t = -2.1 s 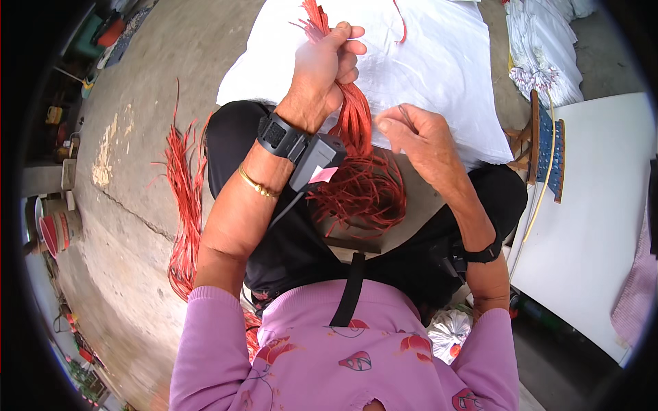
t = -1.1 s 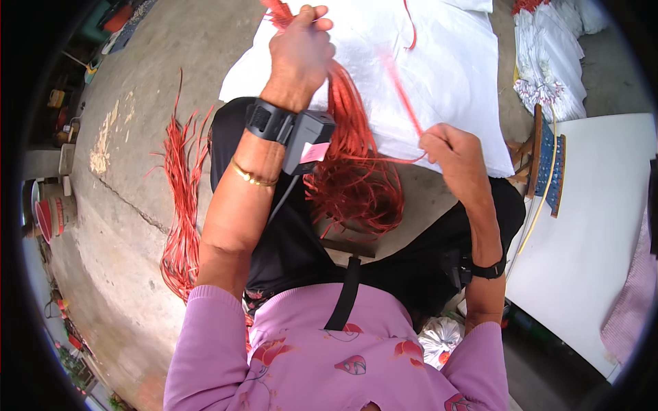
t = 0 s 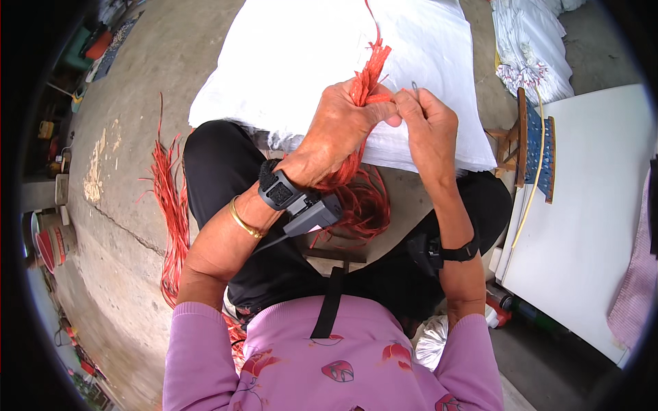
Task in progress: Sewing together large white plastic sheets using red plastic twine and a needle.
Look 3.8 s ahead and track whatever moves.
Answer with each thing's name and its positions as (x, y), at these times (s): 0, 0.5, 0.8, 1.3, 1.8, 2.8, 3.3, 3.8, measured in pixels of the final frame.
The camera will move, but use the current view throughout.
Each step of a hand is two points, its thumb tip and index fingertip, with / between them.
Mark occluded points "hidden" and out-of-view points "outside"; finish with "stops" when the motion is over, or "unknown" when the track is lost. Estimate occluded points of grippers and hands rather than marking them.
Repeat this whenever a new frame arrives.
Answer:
bundle of red plastic twine: (344, 173) (341, 171) (342, 172) (340, 172) (340, 172) (340, 172) (345, 159) (342, 162)
single red twine strand: (363, 146) (364, 142) (364, 143) (363, 142) (362, 144) (365, 143) (366, 129) (433, 153)
long metal needle: (414, 87) (394, 84) (404, 92) (403, 93) (405, 93) (408, 88) (410, 85) (508, 76)
left hand: (399, 105)/(399, 99) (395, 104)/(395, 107) (394, 106)/(395, 111) (395, 103)/(395, 112) (394, 104)/(395, 112) (393, 105)/(396, 104) (362, 73)/(368, 77) (359, 72)/(367, 77)
right hand: (407, 92)/(398, 105) (419, 97)/(404, 114) (423, 98)/(407, 113) (423, 98)/(406, 108) (424, 99)/(407, 110) (399, 117)/(397, 117) (396, 108)/(409, 103) (500, 97)/(468, 111)

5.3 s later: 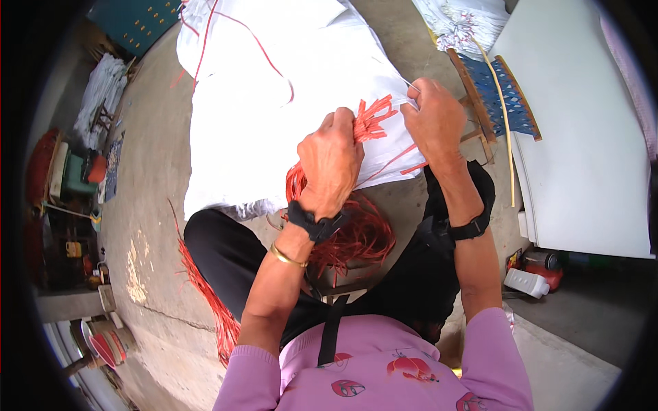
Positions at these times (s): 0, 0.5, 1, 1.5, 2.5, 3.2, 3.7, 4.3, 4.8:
bundle of red plastic twine: (297, 185) (339, 187) (334, 191) (336, 200) (326, 217) (309, 222) (275, 214) (303, 222) (284, 227)
single red twine strand: (396, 159) (380, 187) (384, 186) (394, 175) (377, 171) (366, 189) (346, 191) (349, 190) (331, 188)
long metal needle: (407, 83) (332, 88) (325, 93) (338, 118) (345, 117) (308, 118) (279, 127) (276, 132) (274, 136)
large white plastic sheet: (293, 103) (287, 98) (279, 86) (281, 96) (282, 102) (262, 106) (263, 112) (261, 113) (255, 113)
left hand: (356, 133)/(352, 122) (326, 103)/(327, 115) (321, 125)/(317, 129) (321, 123)/(314, 121) (300, 155)/(295, 146) (279, 165)/(272, 150) (309, 146)/(306, 139) (267, 157)/(261, 153) (239, 173)/(231, 172)
right hand: (411, 102)/(417, 93) (360, 114)/(362, 104) (349, 108)/(362, 116) (366, 113)/(394, 124) (370, 108)/(396, 121) (332, 114)/(345, 131) (305, 121)/(311, 136) (301, 134)/(333, 139) (286, 126)/(320, 133)

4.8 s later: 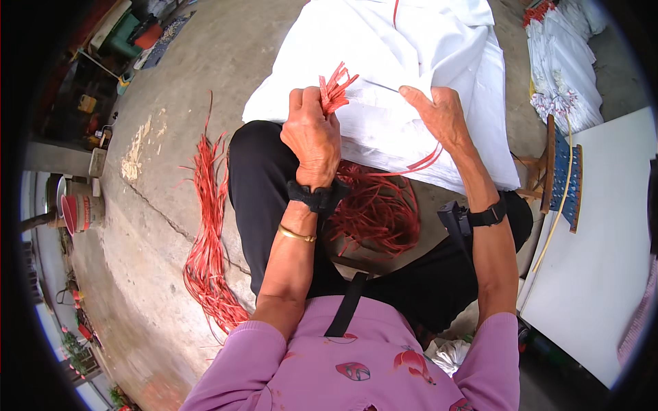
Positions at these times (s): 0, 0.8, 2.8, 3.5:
bundle of red plastic twine: (352, 180) (358, 182) (373, 160) (375, 167)
single red twine strand: (413, 167) (404, 152) (416, 149) (418, 161)
large white plastic sheet: (375, 57) (386, 60) (388, 43) (389, 65)
left hand: (334, 102)/(329, 96) (338, 90)/(332, 89) (361, 101)/(365, 90) (361, 91)/(358, 82)
right hand: (407, 87)/(428, 113) (404, 97)/(435, 114) (413, 89)/(429, 108) (412, 100)/(436, 114)

